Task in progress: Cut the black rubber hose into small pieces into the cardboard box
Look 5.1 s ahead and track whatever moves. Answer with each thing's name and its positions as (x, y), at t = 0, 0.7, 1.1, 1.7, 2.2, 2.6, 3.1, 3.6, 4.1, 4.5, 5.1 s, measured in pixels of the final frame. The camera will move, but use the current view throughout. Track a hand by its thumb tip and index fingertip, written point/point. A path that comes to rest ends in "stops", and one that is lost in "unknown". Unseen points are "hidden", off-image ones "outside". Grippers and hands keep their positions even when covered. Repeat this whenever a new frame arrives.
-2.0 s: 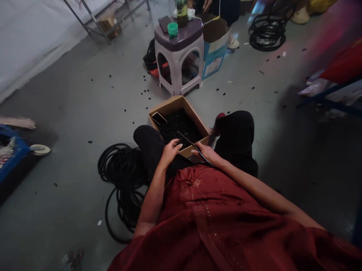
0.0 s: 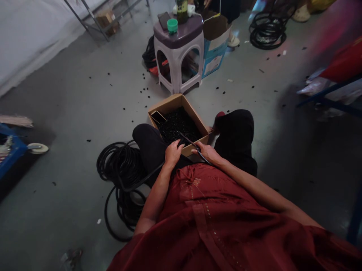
large black scissors: (194, 145) (200, 142) (198, 133) (210, 104) (194, 90) (195, 83) (190, 81) (194, 79) (195, 82) (199, 79) (199, 82)
coiled black rubber hose: (123, 169) (122, 169) (122, 170) (122, 161) (123, 139) (125, 126) (138, 114) (146, 105) (141, 107) stops
left hand: (183, 144)/(182, 140) (182, 144)/(182, 139) (189, 151)/(188, 140) (165, 157)/(168, 155) (148, 141)/(148, 144) (170, 108)/(171, 106) (180, 99)/(182, 98) (185, 93)/(187, 92) (183, 95)/(185, 94) (186, 91)/(187, 94) (179, 82)/(180, 83)
right hand: (192, 151)/(195, 149) (194, 145)/(196, 143) (192, 140)/(194, 135) (200, 112)/(204, 106) (189, 98)/(190, 93) (190, 90)/(191, 85) (186, 87)/(188, 83) (189, 83)/(190, 81) (189, 87)/(190, 84) (193, 83)/(195, 79) (192, 82)/(194, 84)

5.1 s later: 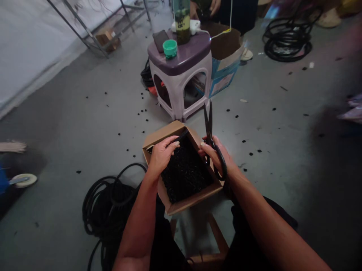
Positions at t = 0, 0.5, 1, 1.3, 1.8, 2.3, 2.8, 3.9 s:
large black scissors: (210, 142) (194, 156) stops
left hand: (179, 142)/(180, 137) (168, 139)/(171, 134) (172, 143)/(176, 138) (172, 144)/(176, 138) (173, 144)/(177, 137) (175, 146)/(178, 140) (176, 146)/(175, 157) (176, 149)/(178, 157)
right hand: (200, 144)/(202, 140) (186, 164)/(186, 156) (184, 165)/(186, 158) (183, 165)/(186, 157) (184, 167)/(184, 157) (184, 165)/(186, 156) (187, 161)/(188, 158) (188, 163)/(191, 160)

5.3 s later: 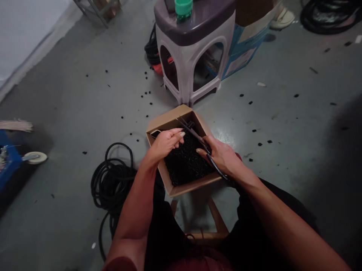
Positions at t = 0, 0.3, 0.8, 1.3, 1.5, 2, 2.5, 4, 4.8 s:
large black scissors: (201, 142) (203, 142) (204, 143) (204, 143) (203, 142) (203, 143) (200, 146) (210, 134) (211, 136)
coiled black rubber hose: (112, 185) (112, 184) (113, 184) (113, 184) (114, 184) (114, 184) (115, 184) (129, 181) (135, 179)
left hand: (185, 133)/(187, 139) (183, 133)/(185, 129) (184, 133)/(185, 130) (186, 132)/(187, 140) (187, 133)/(189, 135) (186, 133)/(187, 127) (182, 137)/(185, 134) (195, 147)/(200, 140) (201, 128)/(207, 128)
right hand: (198, 150)/(201, 147) (197, 150)/(201, 144) (197, 149)/(202, 148) (199, 150)/(201, 146) (198, 150)/(201, 146) (197, 148)/(201, 148) (196, 152)/(201, 152) (203, 144)/(202, 137) (201, 147)/(200, 137)

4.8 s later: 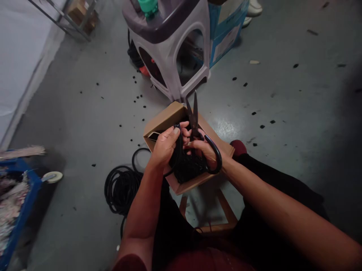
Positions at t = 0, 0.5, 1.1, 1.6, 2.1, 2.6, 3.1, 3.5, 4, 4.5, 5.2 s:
large black scissors: (196, 132) (194, 132) (207, 125) (191, 138) (187, 143) stops
coiled black rubber hose: (122, 190) (120, 192) (117, 191) (109, 196) (108, 195) (109, 194) (109, 194) (110, 194) (111, 193) (110, 193) (108, 194)
left hand: (180, 128)/(188, 126) (178, 125)/(185, 122) (184, 129)/(187, 125) (159, 127)/(161, 119) (159, 130)/(163, 124) (163, 132)/(168, 128) (162, 132)/(167, 128) (162, 134)/(167, 129) (165, 135)/(169, 132) (165, 133)/(170, 137) (164, 136)/(168, 142)
right hand: (187, 145)/(186, 135) (183, 143)/(185, 132) (191, 131)/(198, 124) (182, 144)/(184, 139) (180, 150)/(182, 144) (180, 150)/(182, 143) (179, 149)/(182, 146) (180, 151)/(182, 145) (180, 151)/(184, 143) (181, 148)/(187, 147) (182, 150)/(186, 149)

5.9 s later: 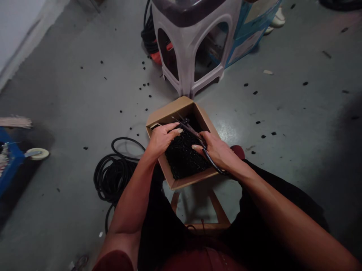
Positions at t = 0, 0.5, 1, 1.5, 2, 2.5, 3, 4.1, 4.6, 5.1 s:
large black scissors: (199, 139) (199, 138) (197, 139) (198, 139) (197, 139) (197, 141) (199, 141) (234, 118) (231, 118) (226, 119)
coiled black rubber hose: (113, 178) (114, 177) (112, 178) (113, 177) (114, 176) (113, 177) (114, 177) (123, 177) (119, 179) (120, 177)
left hand: (181, 129)/(182, 127) (181, 130)/(183, 125) (181, 128)/(179, 139) (181, 130)/(183, 130) (181, 129)/(182, 124) (178, 129)/(180, 126) (179, 132)/(182, 127) (213, 145)/(211, 137) (208, 141)/(207, 137) (200, 128)/(201, 124)
right hand: (194, 145)/(197, 141) (193, 144)/(198, 143) (193, 146)/(198, 145) (194, 147)/(198, 142) (192, 144)/(197, 143) (192, 146)/(197, 146) (193, 144)/(198, 146) (220, 126)/(224, 118) (217, 122)/(221, 120) (216, 122)/(216, 121)

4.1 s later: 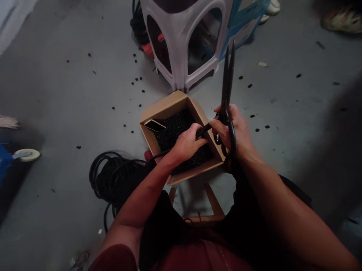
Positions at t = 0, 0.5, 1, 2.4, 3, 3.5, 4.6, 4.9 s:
large black scissors: (225, 111) (223, 111) (218, 113) (193, 132) stops
coiled black rubber hose: (112, 177) (108, 179) (108, 177) (104, 176) stops
left hand: (206, 140)/(204, 133) (200, 137)/(199, 132) (191, 123)/(193, 120) (171, 119)/(177, 111) (172, 124)/(179, 119) (172, 121)/(179, 119) (171, 128)/(173, 134) (173, 129)/(175, 128)
right hand: (211, 120)/(215, 112) (209, 117)/(213, 114) (207, 116)/(208, 116) (185, 141)/(185, 136) (183, 144)/(187, 135) (185, 138)/(188, 137) stops

